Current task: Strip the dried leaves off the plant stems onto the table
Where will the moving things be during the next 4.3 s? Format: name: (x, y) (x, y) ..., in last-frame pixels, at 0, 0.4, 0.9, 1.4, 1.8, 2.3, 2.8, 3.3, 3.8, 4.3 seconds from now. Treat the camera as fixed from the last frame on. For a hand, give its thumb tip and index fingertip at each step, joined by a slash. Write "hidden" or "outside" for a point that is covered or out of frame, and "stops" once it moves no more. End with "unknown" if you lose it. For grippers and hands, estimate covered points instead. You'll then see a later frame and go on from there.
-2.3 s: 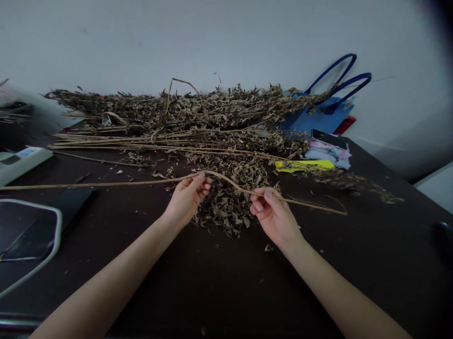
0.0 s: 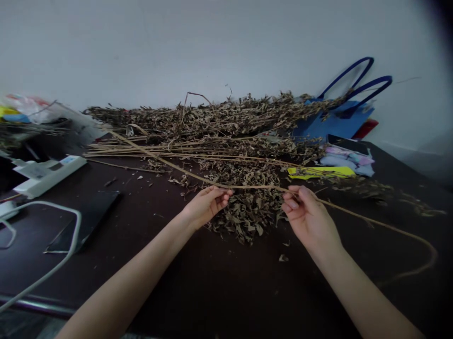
long curved bare stem: (248, 187) (246, 188) (244, 189) (245, 194) (249, 190) (273, 176) (280, 189) (286, 186) stops
left hand: (226, 192)/(220, 194) (219, 189)/(216, 190) (216, 187)/(215, 189) (221, 186)/(215, 191) (215, 178)/(209, 186) (215, 178)/(214, 172) (176, 163)/(174, 162) (161, 160)/(161, 162) (145, 155)/(158, 158) (161, 162)/(160, 159)
right hand: (299, 189)/(294, 189) (293, 190)/(289, 190) (291, 189)/(286, 190) (292, 191)/(286, 192) (311, 185)/(307, 185) (353, 177)/(349, 177) (371, 180)/(369, 180) (376, 182)/(374, 182) (376, 181)/(378, 183) (380, 182)/(381, 182)

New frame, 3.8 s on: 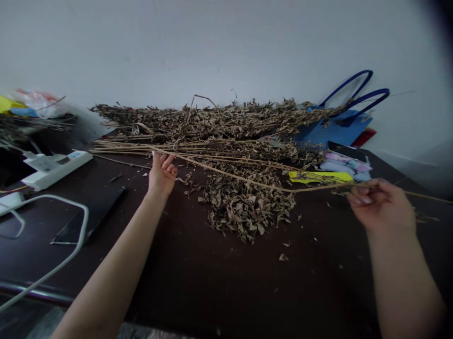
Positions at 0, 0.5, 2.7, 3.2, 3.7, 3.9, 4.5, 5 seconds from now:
long straight stem with dried leaves: (273, 165) (273, 165) (273, 165) (273, 165) (273, 165) (273, 165) (260, 164) (261, 174)
left hand: (153, 153)/(165, 157) (167, 160)/(166, 157) (217, 183)/(223, 176) stops

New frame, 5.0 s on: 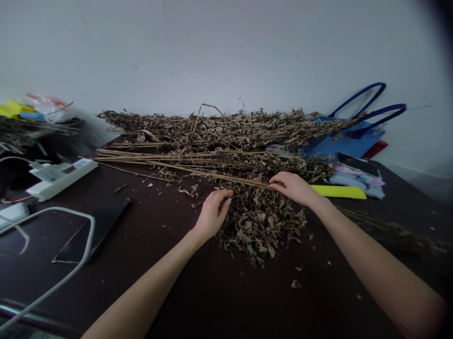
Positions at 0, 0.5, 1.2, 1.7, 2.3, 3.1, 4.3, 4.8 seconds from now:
long straight stem with dried leaves: (269, 186) (273, 186) (273, 186) (273, 186) (273, 186) (273, 186) (275, 184) (279, 182)
left hand: (229, 202)/(234, 195) (227, 200)/(232, 193) (226, 200)/(232, 194) (223, 197)/(227, 193) (227, 198)/(230, 194) (227, 200)/(232, 197) (179, 167)/(179, 162) (175, 153)/(177, 150)
right hand: (272, 182)/(271, 184) (265, 152)/(262, 153) (269, 160)/(266, 160) (318, 191)/(314, 189) (324, 200)/(322, 204) (325, 205)/(323, 192) (356, 204)/(353, 199) (368, 205)/(367, 199)

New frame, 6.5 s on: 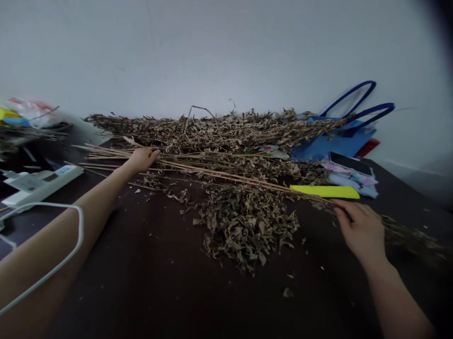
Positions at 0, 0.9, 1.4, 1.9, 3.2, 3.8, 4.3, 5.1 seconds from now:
long straight stem with dried leaves: (269, 186) (268, 195) (265, 180) (262, 180) hidden (207, 150) (189, 129) (275, 207)
thin stem with leafy tip: (237, 180) (238, 190) (243, 196) (244, 198) (233, 198) (233, 192) stops
left hand: (160, 153)/(153, 160) (208, 193)/(213, 189) (223, 198)/(230, 196) (228, 195)/(233, 192) unknown
right hand: (336, 208)/(332, 203) (323, 212)/(316, 208) (335, 208)/(328, 205) (332, 208)/(325, 202) (341, 213)/(346, 205) (345, 216)/(349, 213) (344, 215)/(346, 214) (304, 224)/(283, 207)

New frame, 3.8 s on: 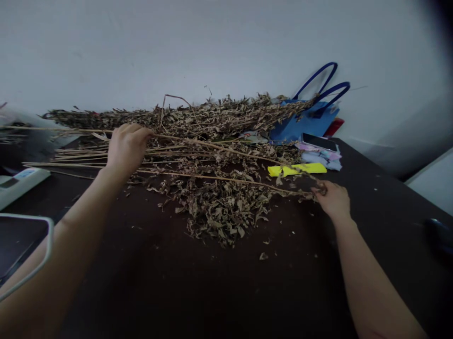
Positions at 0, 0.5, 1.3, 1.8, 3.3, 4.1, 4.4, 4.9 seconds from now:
long straight stem with dried leaves: (184, 139) (160, 118) (249, 188) (247, 180) (239, 190) (233, 184) (233, 186) (231, 190)
left hand: (152, 137)/(155, 137) (118, 121)/(123, 118) (218, 185)/(226, 179) (195, 196)/(196, 198) (177, 198)/(165, 215) (164, 189)/(172, 178) (170, 185)/(176, 185) (175, 183)/(181, 189)
right hand: (314, 189)/(317, 186) (312, 187)/(315, 187) (269, 195)/(254, 184) (281, 182)/(271, 181) (288, 192)/(280, 190) (293, 193)/(286, 190) (294, 194)/(287, 191) (292, 199)/(286, 195)

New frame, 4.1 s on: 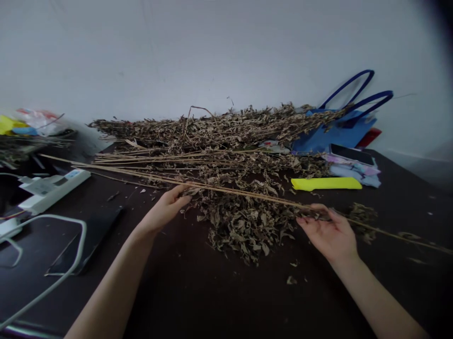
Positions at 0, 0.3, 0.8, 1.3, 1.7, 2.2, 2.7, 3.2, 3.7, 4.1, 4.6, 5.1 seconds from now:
long straight stem with dried leaves: (258, 196) (257, 198) (255, 202) (254, 202) (252, 203) (253, 202) (248, 215) (250, 215) (251, 215) (238, 201) (220, 189) (218, 189)
left hand: (190, 196)/(196, 185) (195, 192)/(199, 192) (199, 191)/(204, 196) (201, 193)/(204, 196) (209, 202)/(213, 204) (213, 200)/(217, 199) (213, 199)/(214, 206) (226, 218)/(227, 214) (214, 200)/(218, 204) (194, 188)/(197, 191) (170, 181)/(175, 184) (163, 178)/(166, 183)
right hand: (326, 210)/(317, 206) (327, 212)/(318, 208) (326, 217)/(318, 212) (316, 213)/(311, 213) (312, 214)/(306, 213) (309, 225)/(303, 221) (300, 235)/(293, 232) (298, 234)/(291, 231) (299, 236)/(274, 217) (283, 231)/(275, 229) (301, 216)/(290, 217) (316, 229)/(312, 213)

